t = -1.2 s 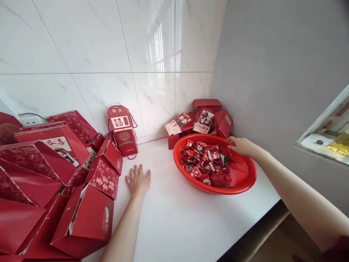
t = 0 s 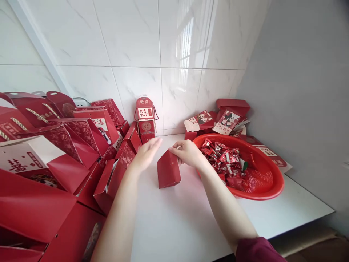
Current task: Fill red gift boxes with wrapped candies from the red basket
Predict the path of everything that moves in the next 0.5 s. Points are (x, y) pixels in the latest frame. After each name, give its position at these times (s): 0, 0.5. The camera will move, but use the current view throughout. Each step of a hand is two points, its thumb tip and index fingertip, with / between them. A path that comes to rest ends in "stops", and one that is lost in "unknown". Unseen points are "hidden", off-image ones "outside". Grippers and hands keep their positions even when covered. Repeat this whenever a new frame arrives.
left hand: (161, 142)/(163, 140) (164, 151)/(157, 163)
right hand: (170, 148)/(173, 153) (173, 158)/(170, 158)

